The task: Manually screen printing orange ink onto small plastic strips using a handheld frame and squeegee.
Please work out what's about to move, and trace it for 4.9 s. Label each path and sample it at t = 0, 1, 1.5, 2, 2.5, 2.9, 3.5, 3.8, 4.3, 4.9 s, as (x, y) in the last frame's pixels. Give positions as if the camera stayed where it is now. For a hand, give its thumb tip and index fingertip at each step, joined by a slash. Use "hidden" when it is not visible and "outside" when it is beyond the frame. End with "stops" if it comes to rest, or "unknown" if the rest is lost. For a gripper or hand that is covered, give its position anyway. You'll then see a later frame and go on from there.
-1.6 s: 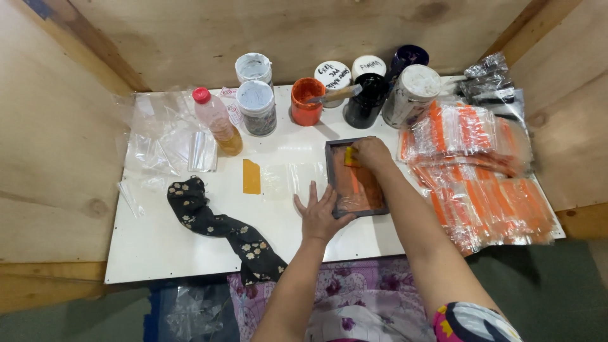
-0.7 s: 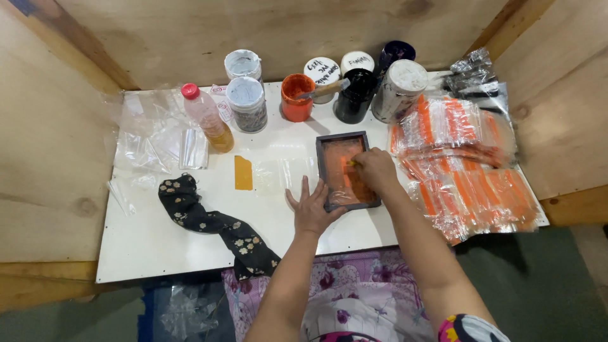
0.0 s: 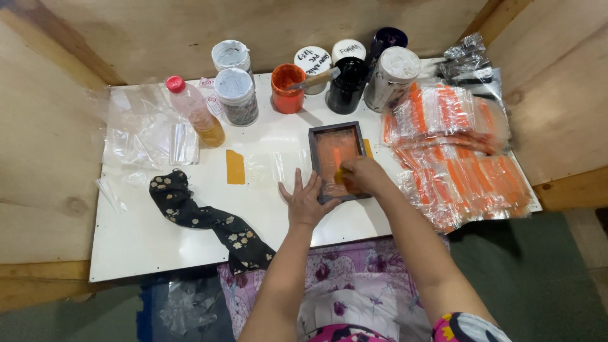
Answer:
small yellow squeegee: (341, 177) (344, 152) (340, 148) (338, 142) (339, 143) (340, 163) (342, 171) (338, 142) (344, 150) (335, 161)
right hand: (345, 176)/(343, 171) (346, 152)/(344, 142) (346, 147)/(349, 137) (345, 139)/(340, 127) (343, 139)/(340, 133) (340, 160)/(336, 152) (342, 169)/(337, 161) (344, 139)/(341, 132) (351, 145)/(355, 140) (341, 157)/(339, 158)

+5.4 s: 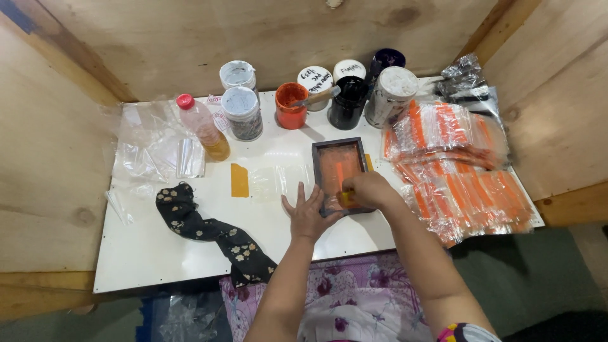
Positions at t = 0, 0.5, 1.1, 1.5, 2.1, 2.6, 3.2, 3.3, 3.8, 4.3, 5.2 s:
small yellow squeegee: (346, 199) (343, 153) (350, 186) (343, 166) (333, 187) (352, 188) (346, 165) (347, 155) (335, 157) (349, 194) (345, 149)
right hand: (351, 198)/(344, 192) (349, 153)/(347, 148) (360, 185)/(354, 182) (349, 172)/(350, 175) (333, 190)/(335, 181) (360, 186)/(353, 183) (353, 164)/(348, 154) (350, 156)/(351, 147) (342, 150)/(341, 151) (352, 195)/(348, 190) (350, 145)/(349, 140)

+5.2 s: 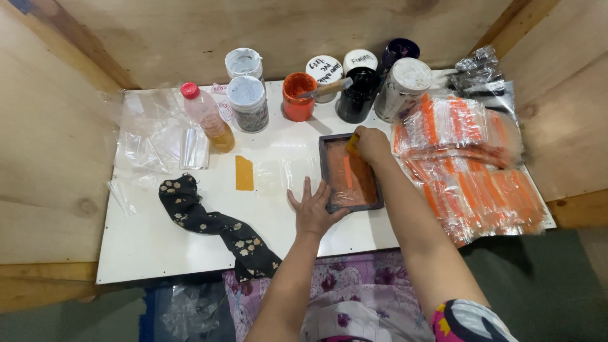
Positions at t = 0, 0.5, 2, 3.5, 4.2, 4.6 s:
small yellow squeegee: (352, 145) (347, 183) (355, 170) (348, 182) (340, 165) (354, 199)
right hand: (358, 141)/(357, 136) (350, 192)/(353, 190) (355, 169)/(352, 161) (352, 179)/(353, 181) (340, 169)/(340, 168) (357, 207)/(355, 203)

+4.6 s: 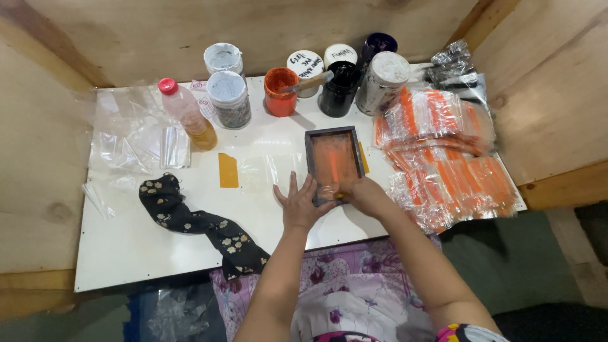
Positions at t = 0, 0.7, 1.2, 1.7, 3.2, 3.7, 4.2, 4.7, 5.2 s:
small yellow squeegee: (340, 192) (332, 146) (323, 154) (331, 191) (327, 167) (322, 162) (337, 193) (339, 195) (341, 189)
left hand: (336, 202)/(316, 181) (334, 202)/(315, 181) (332, 203)/(313, 182) (335, 203)/(315, 180) (331, 202)/(312, 181) (334, 203)/(315, 181) (337, 203)/(316, 179) (313, 198)/(293, 179) (312, 197)/(299, 181)
right hand: (343, 200)/(341, 195) (333, 143)/(333, 137) (326, 154)/(324, 157) (341, 189)/(336, 190) (329, 180)/(329, 173) (326, 166)/(323, 169) (339, 194)/(335, 193) (342, 200)/(339, 193) (331, 208)/(330, 189)

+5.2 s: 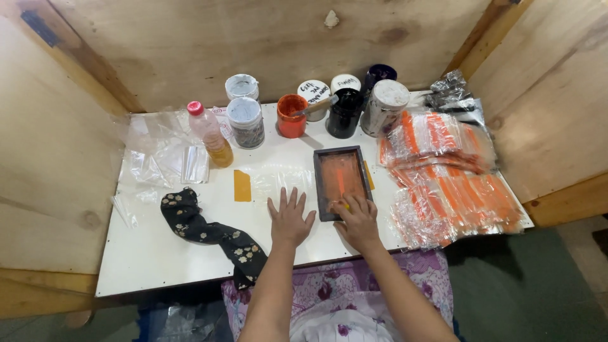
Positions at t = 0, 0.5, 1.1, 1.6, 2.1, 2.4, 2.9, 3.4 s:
dark screen printing frame: (343, 182) (343, 183) (343, 183) (344, 180) (360, 162) (354, 160) (304, 179) (312, 181)
left hand: (316, 210)/(304, 195) (316, 212)/(305, 197) (316, 212)/(305, 198) (314, 213)/(304, 198) (313, 214)/(303, 196) (314, 213)/(300, 194) (284, 204)/(282, 193) (294, 201)/(290, 193)
right hand: (336, 223)/(334, 204) (336, 219)/(334, 209) (337, 219)/(335, 212) (339, 215)/(338, 209) (369, 204)/(370, 194) (365, 194)/(364, 186) (301, 212)/(296, 209) (308, 213)/(304, 210)

